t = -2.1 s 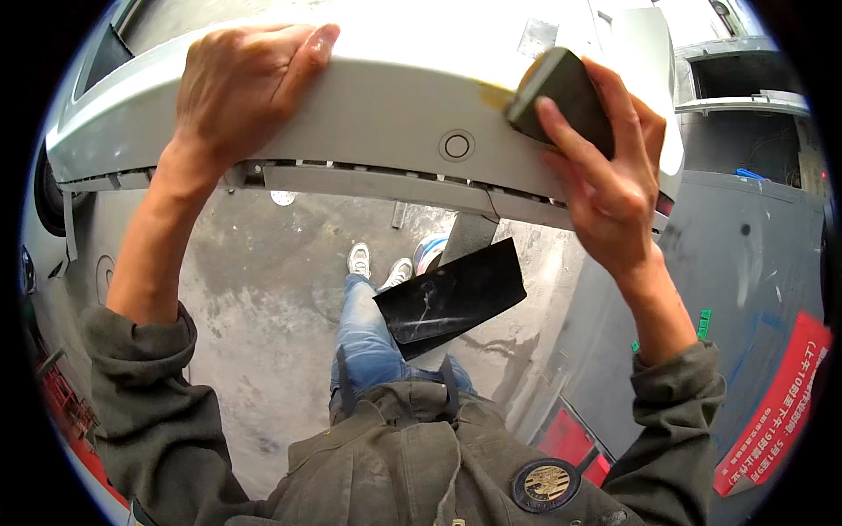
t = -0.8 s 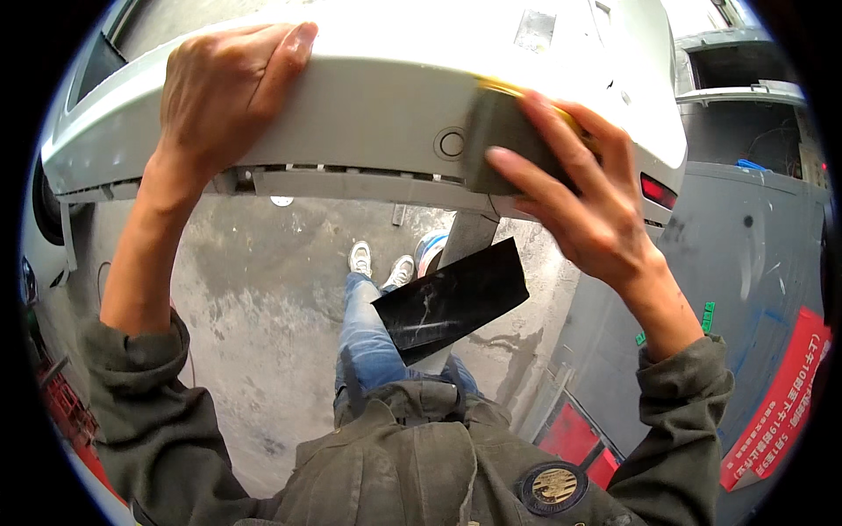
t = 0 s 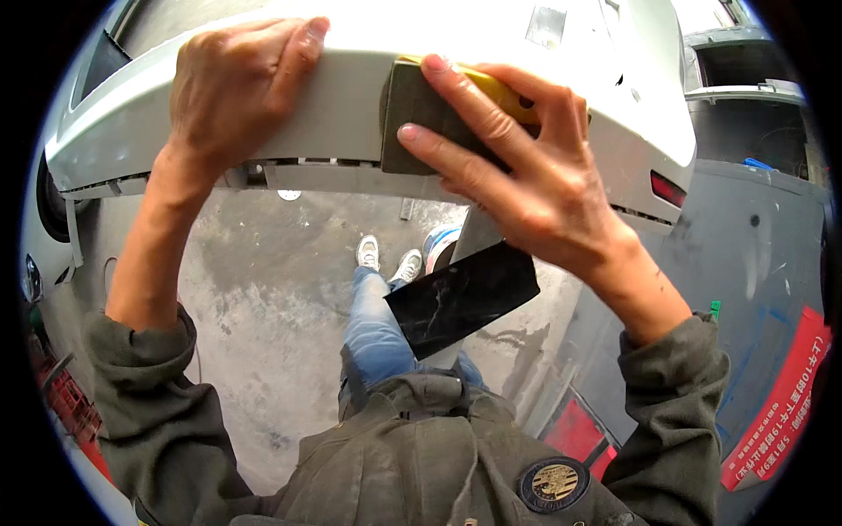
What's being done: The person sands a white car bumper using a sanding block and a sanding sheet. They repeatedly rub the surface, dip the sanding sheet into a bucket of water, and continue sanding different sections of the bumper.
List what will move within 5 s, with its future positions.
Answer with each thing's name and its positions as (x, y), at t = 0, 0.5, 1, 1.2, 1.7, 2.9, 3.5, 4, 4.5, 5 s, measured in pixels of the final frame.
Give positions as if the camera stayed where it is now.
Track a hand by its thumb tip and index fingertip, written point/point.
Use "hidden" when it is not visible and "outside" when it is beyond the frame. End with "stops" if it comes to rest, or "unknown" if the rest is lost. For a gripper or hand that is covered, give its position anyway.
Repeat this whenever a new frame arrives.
yellow sanding block wrapped in gray sandpaper: (467, 116) (553, 139) (529, 128) (679, 225) (646, 259) (553, 76) (548, 61) (653, 153) (572, 149) (601, 138)
left hand: (315, 32)/(308, 34) (316, 37)/(314, 37) (308, 39)/(311, 34) (331, 50)/(323, 27) (553, 109)/(493, 57) (378, 39)/(343, 40) (362, 39)/(336, 40) (355, 38)/(326, 37) (364, 38)/(335, 41) (364, 34)/(327, 51)
right hand: (472, 186)/(414, 140) (540, 189)/(517, 148) (523, 186)/(492, 143) (662, 248)/(678, 218) (617, 285)/(648, 252) (546, 128)/(506, 90) (537, 115)/(494, 81) (638, 189)/(635, 155) (558, 183)/(538, 156) (588, 190)/(584, 137)

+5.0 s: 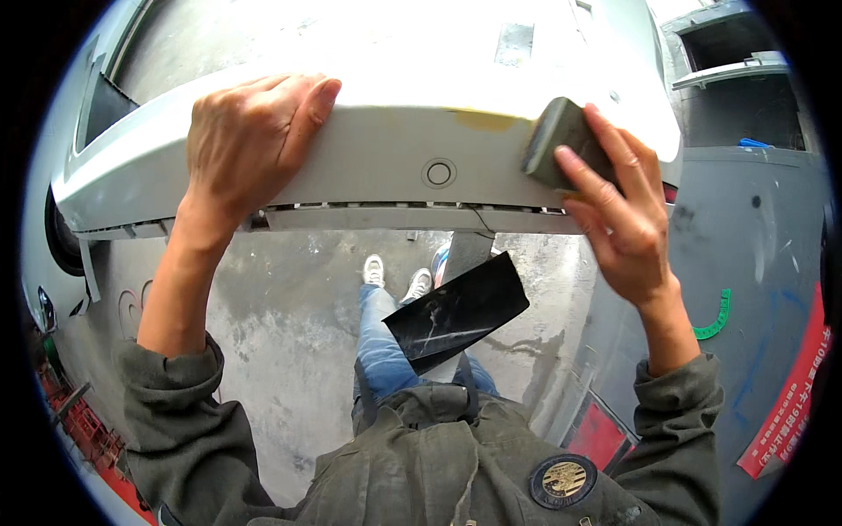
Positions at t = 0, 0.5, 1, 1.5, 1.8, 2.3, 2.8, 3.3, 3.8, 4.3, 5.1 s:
yellow sanding block wrapped in gray sandpaper: (576, 151) (624, 199) (496, 155) (525, 156) (503, 139) (638, 239) (634, 330) (579, 223) (516, 155) (564, 161) (630, 225)
left hand: (339, 86)/(313, 98) (350, 96)/(324, 84) (353, 102)/(329, 81) (347, 103)/(325, 80) (346, 92)/(328, 81) (354, 119)/(352, 75) (546, 189)/(577, 120) (346, 169)/(385, 108) (339, 176)/(374, 115) (333, 169)/(370, 108) (306, 183)/(361, 120)
right hand: (570, 203)/(556, 153) (600, 192)/(631, 153) (456, 169)/(503, 95) (486, 159)/(543, 102) (463, 161)/(506, 89) (621, 233)/(657, 196) (633, 325)/(663, 294) (558, 219)/(602, 170) (487, 157)/(538, 113) (532, 143)/(590, 116) (612, 217)/(656, 189)

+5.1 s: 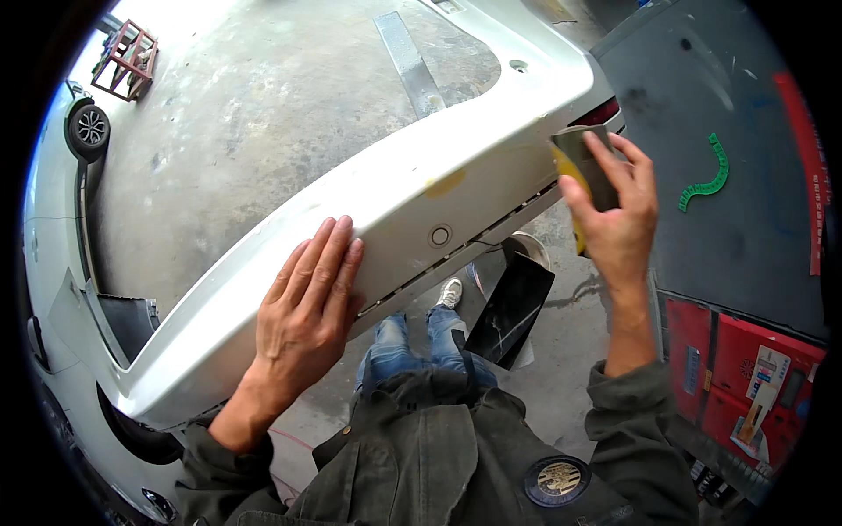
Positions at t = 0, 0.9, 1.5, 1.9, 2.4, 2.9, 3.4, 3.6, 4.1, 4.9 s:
yellow sanding block wrapped in gray sandpaper: (585, 179) (472, 184) (457, 214) (505, 177) (619, 181) (581, 243) (513, 193) (508, 166) (464, 189) (583, 236)
left hand: (351, 299)/(362, 240) (358, 291)/(370, 243) (365, 288)/(380, 245) (367, 291)/(378, 246) (370, 310)/(376, 242) (450, 248)/(469, 182) (378, 284)/(400, 219) (384, 294)/(394, 228) unknown
right hand: (569, 182)/(589, 138) (462, 200)/(471, 150) (445, 241)/(443, 176) (489, 192)/(499, 139) (606, 175)/(620, 131) (570, 250)/(586, 205) (489, 207)/(516, 159) (479, 181)/(505, 139) (444, 205)/(457, 161) (558, 236)/(600, 192)

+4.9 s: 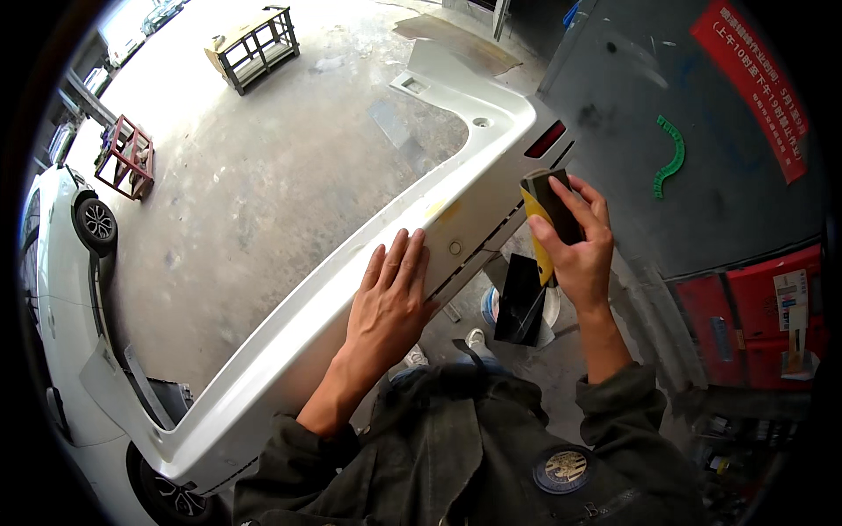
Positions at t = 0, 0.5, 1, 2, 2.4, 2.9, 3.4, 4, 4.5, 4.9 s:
yellow sanding block wrapped in gray sandpaper: (550, 217) (572, 246) (560, 224) (491, 172) (466, 187) (443, 221) (434, 228) (442, 222) (582, 175) (609, 226)
left hand: (434, 306)/(424, 247) (471, 229)/(458, 188) (389, 275)/(368, 250) (419, 327)/(381, 262) (428, 325)/(401, 260) (408, 297)/(400, 258) (409, 297)/(400, 258) (411, 296)/(397, 255) (427, 317)/(391, 254) (466, 257)/(454, 201)
right hand: (533, 223)/(551, 185) (564, 249)/(570, 215) (554, 225)/(549, 194) (501, 182)/(480, 165) (470, 204)/(457, 184) (458, 228)/(444, 203) (447, 237)/(435, 211) (455, 235)/(442, 207) (582, 176)/(580, 150) (606, 221)/(604, 197)

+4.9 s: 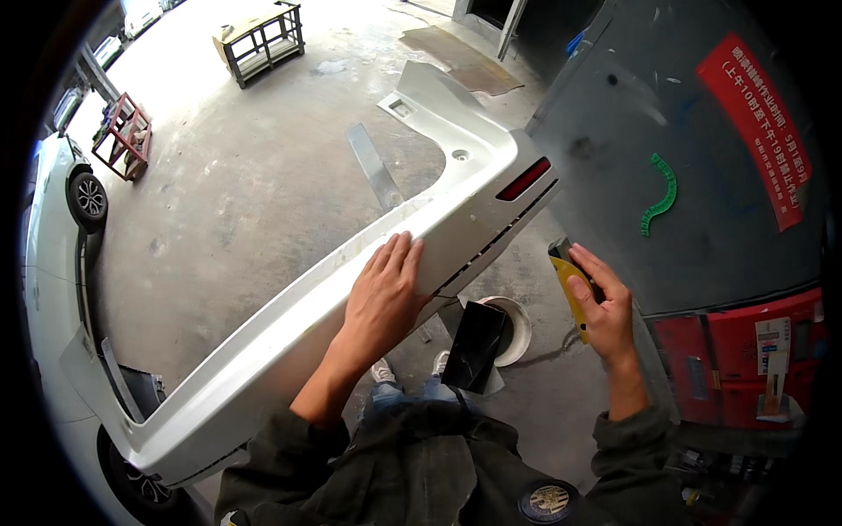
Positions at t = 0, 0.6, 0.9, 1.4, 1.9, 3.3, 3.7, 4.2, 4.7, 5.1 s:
yellow sanding block wrapped in gray sandpaper: (574, 283) (445, 223) (441, 226) (436, 234) (414, 260) (463, 225) (452, 221) (401, 263) (526, 221) (519, 231)
left hand: (425, 298)/(417, 242) (382, 328)/(376, 278) (385, 320)/(382, 278) (385, 319)/(387, 277) (393, 320)/(389, 283) (386, 320)/(362, 263) (388, 319)/(363, 262) (392, 319)/(364, 260) (414, 267)/(378, 247) (391, 263)/(391, 246)
right hand: (570, 278)/(574, 251) (448, 240)/(442, 216) (438, 240)/(434, 220) (433, 251)/(430, 230) (417, 272)/(412, 245) (474, 254)/(448, 237) (457, 249)/(433, 240) (423, 272)/(397, 271) (520, 248)/(515, 217) (512, 262)/(510, 226)

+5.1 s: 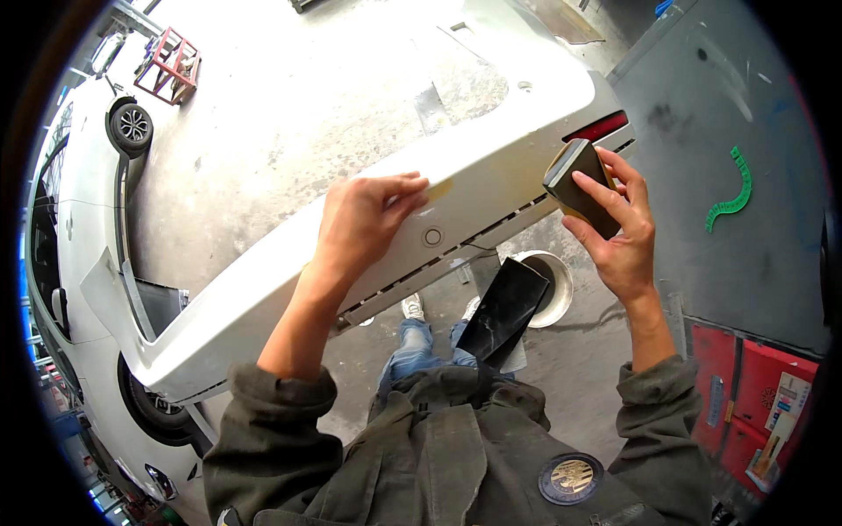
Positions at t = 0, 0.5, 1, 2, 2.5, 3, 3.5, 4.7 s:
yellow sanding block wrapped in gray sandpaper: (583, 187) (571, 190) (538, 178) (448, 194) (614, 188) (598, 242) (605, 250) (518, 192)
left hand: (419, 197)/(422, 177) (438, 230)/(439, 188) (404, 261)/(406, 214) (384, 272)/(372, 225) (383, 273)/(378, 224) (474, 245)/(491, 177) (430, 290)/(441, 209) (384, 264)/(346, 209)
right hand: (567, 223)/(573, 178) (556, 225)/(565, 176) (529, 211)/(523, 156) (430, 208)/(440, 170) (603, 173)/(615, 134) (597, 227)/(607, 193) (603, 235)/(605, 200) (533, 220)/(509, 191)

